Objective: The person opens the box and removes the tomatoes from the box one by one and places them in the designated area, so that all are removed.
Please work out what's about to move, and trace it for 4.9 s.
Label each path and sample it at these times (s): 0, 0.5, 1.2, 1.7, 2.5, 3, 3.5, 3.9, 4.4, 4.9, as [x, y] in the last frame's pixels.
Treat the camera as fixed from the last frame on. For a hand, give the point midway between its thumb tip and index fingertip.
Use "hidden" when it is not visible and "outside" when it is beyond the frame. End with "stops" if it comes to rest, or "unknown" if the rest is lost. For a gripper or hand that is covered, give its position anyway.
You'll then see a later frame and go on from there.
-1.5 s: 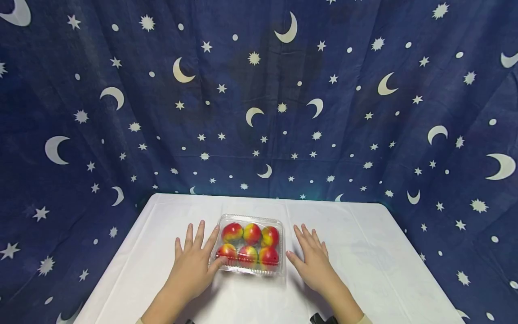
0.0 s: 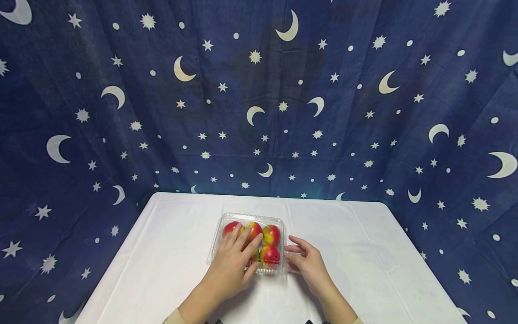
left hand: [262, 251] [271, 256] [278, 258] [279, 264] [280, 271] [280, 277] stops
right hand: [290, 247] [289, 251] [287, 255] stops

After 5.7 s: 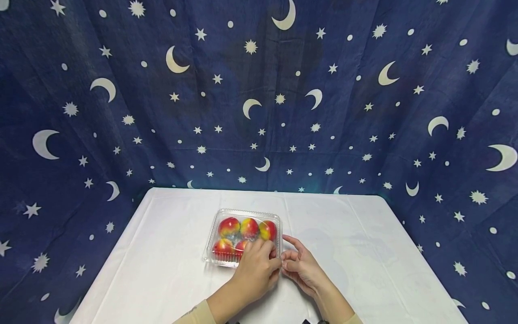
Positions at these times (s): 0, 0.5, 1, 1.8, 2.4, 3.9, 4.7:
left hand: [280, 272] [280, 270] [281, 268] [281, 266] [281, 270] [278, 262] [268, 252]

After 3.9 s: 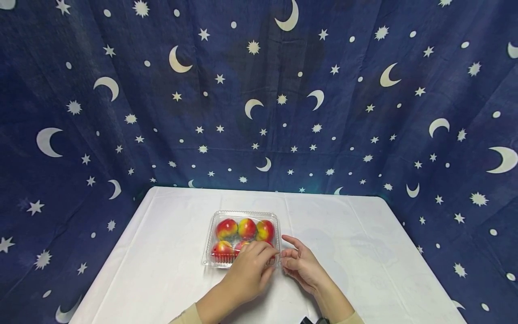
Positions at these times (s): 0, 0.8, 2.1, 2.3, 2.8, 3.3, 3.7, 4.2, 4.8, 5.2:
left hand: [278, 262] [268, 251] [240, 235] [232, 233] [218, 231] [209, 229] [202, 230] [198, 232] [198, 236] [199, 239]
right hand: [284, 252] [285, 251] [287, 248] [287, 248] [287, 245] [285, 243] [281, 245] [271, 244] [260, 247] [253, 249]

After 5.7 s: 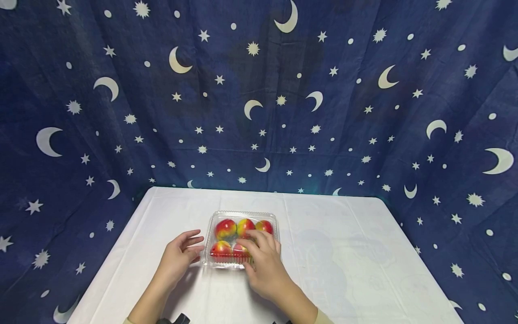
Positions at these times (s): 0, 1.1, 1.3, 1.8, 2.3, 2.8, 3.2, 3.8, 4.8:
left hand: [199, 242] [202, 245] [202, 247] [204, 251] [203, 253] [204, 252] stops
right hand: [240, 255] [223, 266] [221, 267] [218, 269] [217, 269] stops

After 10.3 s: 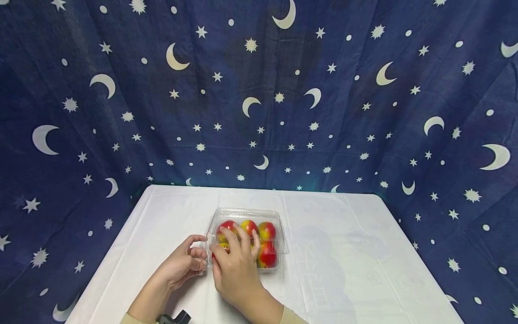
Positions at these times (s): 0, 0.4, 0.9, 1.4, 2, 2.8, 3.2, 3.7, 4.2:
clear plastic clamshell box: [246, 239] [246, 239] [246, 240] [246, 239] [246, 237] [246, 235] [246, 234] [246, 231] [246, 228]
right hand: [213, 256] [215, 250] [225, 241] [235, 232] [254, 219] [278, 207] [293, 200] [294, 196] [292, 191]

